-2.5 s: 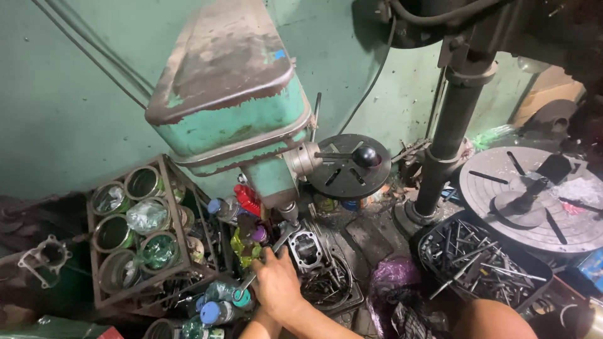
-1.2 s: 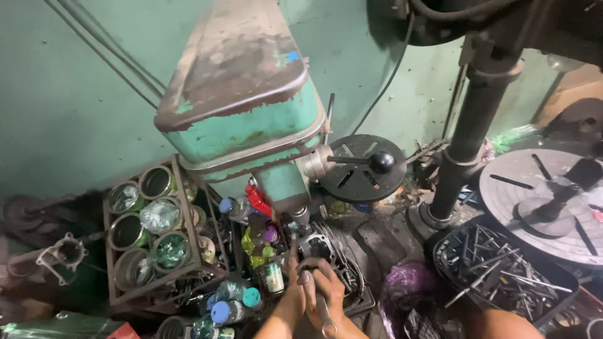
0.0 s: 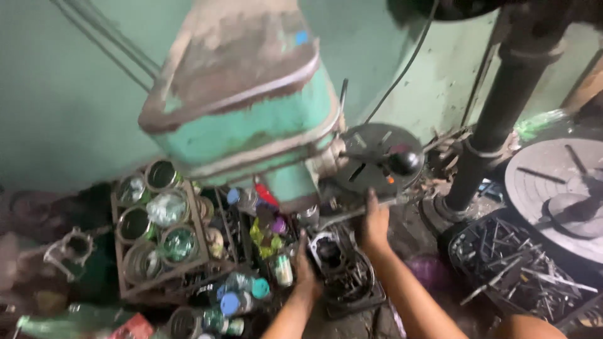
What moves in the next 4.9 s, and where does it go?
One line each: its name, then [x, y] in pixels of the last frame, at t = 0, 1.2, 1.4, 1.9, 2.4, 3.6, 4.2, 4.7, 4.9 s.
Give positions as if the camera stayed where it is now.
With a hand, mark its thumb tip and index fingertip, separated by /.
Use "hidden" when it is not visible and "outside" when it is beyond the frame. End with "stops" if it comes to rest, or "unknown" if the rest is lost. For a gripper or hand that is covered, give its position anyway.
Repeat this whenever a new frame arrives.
finned aluminium cylinder head: [328, 250] [324, 266] [327, 249] [329, 246] [326, 244] [327, 251] stops
steel wrench: [360, 211] [343, 186] [370, 199] [354, 238] stops
left hand: [303, 235]/[324, 234] [302, 241]/[324, 240] [302, 243]/[314, 244] [284, 229]/[261, 225] [223, 153]/[219, 145] [322, 213]/[310, 217] [324, 215]/[300, 209] [324, 213]/[307, 209] [323, 213]/[302, 208]
right hand: [373, 196]/[365, 201] [341, 190]/[344, 174] [362, 201]/[368, 200] [336, 255]/[350, 237] [337, 250]/[344, 247] [332, 254]/[341, 245] [335, 253]/[351, 242] [335, 252]/[347, 246] [335, 254]/[349, 248]

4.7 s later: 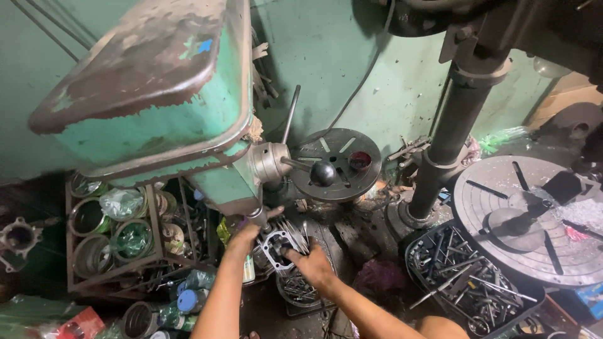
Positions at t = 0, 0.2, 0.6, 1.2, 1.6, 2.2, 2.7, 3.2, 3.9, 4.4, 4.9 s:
left hand: [280, 213]/[268, 208] [281, 212]/[264, 206] [279, 212]/[268, 209] [281, 212]/[267, 208] [279, 211]/[262, 204] [263, 200]/[265, 201] [274, 206]/[266, 205] [282, 210]/[266, 206] [280, 209]/[269, 209] stops

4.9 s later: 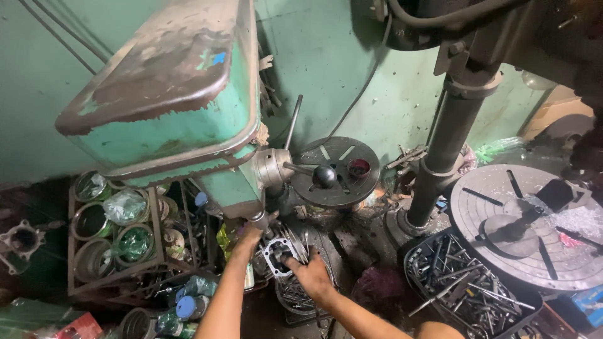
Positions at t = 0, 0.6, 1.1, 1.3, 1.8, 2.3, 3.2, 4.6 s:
finned aluminium cylinder head: [281, 255] [281, 254] [281, 255] [281, 256] [285, 255] [281, 254] [276, 253] [265, 251]
left hand: [277, 215]/[262, 210] [278, 218]/[268, 219] [281, 219]/[270, 219] [279, 219]/[269, 218] [274, 225]/[270, 225] [254, 223]/[254, 222] [367, 181]/[355, 161] [348, 196]/[348, 186]
right hand: [284, 259]/[310, 248] [285, 258]/[310, 249] [285, 258]/[311, 248] [282, 260]/[314, 249] [286, 256]/[311, 246] [288, 247]/[311, 244] [295, 266]/[305, 255] [299, 243]/[308, 237]

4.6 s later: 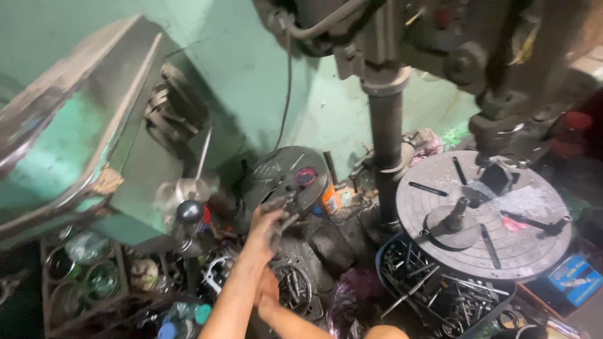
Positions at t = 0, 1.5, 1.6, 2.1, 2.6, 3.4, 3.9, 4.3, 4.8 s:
finned aluminium cylinder head: [220, 273] [230, 278] [226, 282] [231, 278] [230, 279] [235, 277] [230, 283] [245, 285] [249, 295]
steel wrench: hidden [256, 264] [255, 266] [259, 263] [257, 266] [262, 262] [256, 268] [266, 276] [271, 284]
left hand: [283, 212]/[286, 202] [200, 286]/[221, 278] [197, 284]/[221, 274] [205, 246]/[218, 243] [216, 242]/[223, 237] [220, 245]/[224, 240] [221, 245]/[224, 242] [230, 253]/[239, 251] [146, 227]/[149, 224]
right hand: [252, 261]/[267, 253] [230, 270]/[260, 273] [227, 272]/[252, 269] [232, 268]/[269, 264] [234, 271]/[262, 270] [251, 282]/[252, 267] [234, 274]/[253, 268] [247, 285]/[274, 283] [251, 293]/[263, 286]

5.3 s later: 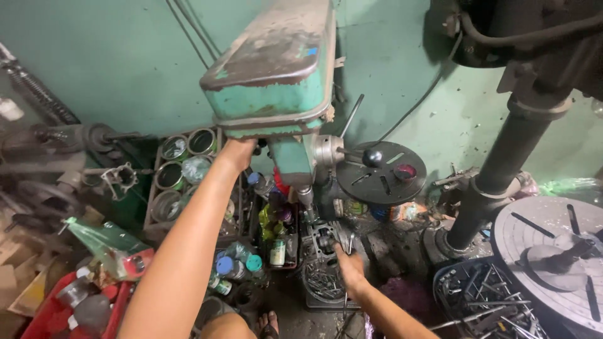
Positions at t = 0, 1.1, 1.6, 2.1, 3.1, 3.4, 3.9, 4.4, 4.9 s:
steel wrench: [351, 248] [349, 248] [348, 247] [348, 246] [361, 234] [374, 224] [361, 216] [280, 237] [290, 248]
left hand: [259, 124]/[256, 113] [304, 228]/[317, 233] [303, 224]/[321, 230] [303, 221]/[323, 228] [303, 220]/[318, 227] [302, 220]/[316, 228] [300, 220]/[315, 226] [303, 239]/[298, 230] [293, 234]/[284, 227]
right hand: [336, 244]/[343, 254] [331, 247]/[336, 257] [329, 245]/[335, 241] [329, 243]/[335, 242] [349, 242]/[354, 242] [399, 212]/[390, 220] [378, 207]/[367, 212] [273, 252]/[268, 232] [282, 242]/[283, 236]

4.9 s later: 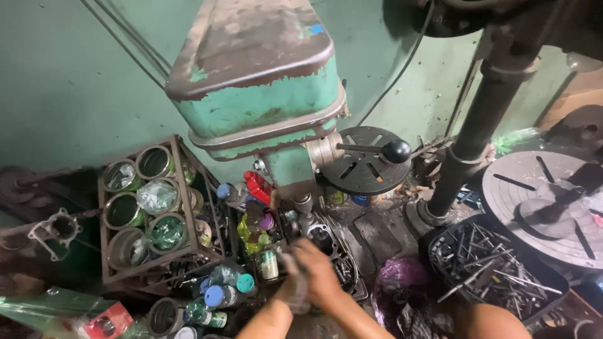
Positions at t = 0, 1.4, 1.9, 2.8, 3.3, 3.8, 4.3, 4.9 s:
finned aluminium cylinder head: [321, 238] [312, 236] [316, 239] [316, 247] [313, 251] [318, 240] stops
steel wrench: [298, 264] [274, 239] [354, 255] [342, 211] [321, 208] [340, 210] [346, 229] [347, 233]
left hand: [287, 243]/[275, 238] [297, 235]/[287, 236] [295, 224]/[308, 224] [294, 225]/[312, 226] [293, 227]/[310, 233] [290, 231]/[304, 230] [235, 164]/[213, 161] [243, 176]/[255, 184]
right hand: [287, 259]/[286, 252] [255, 252]/[266, 244] [346, 238]/[332, 233] [354, 190]/[342, 198] [333, 178]/[327, 184] [339, 215]/[344, 213] [327, 241]/[339, 235] [327, 242]/[331, 237]

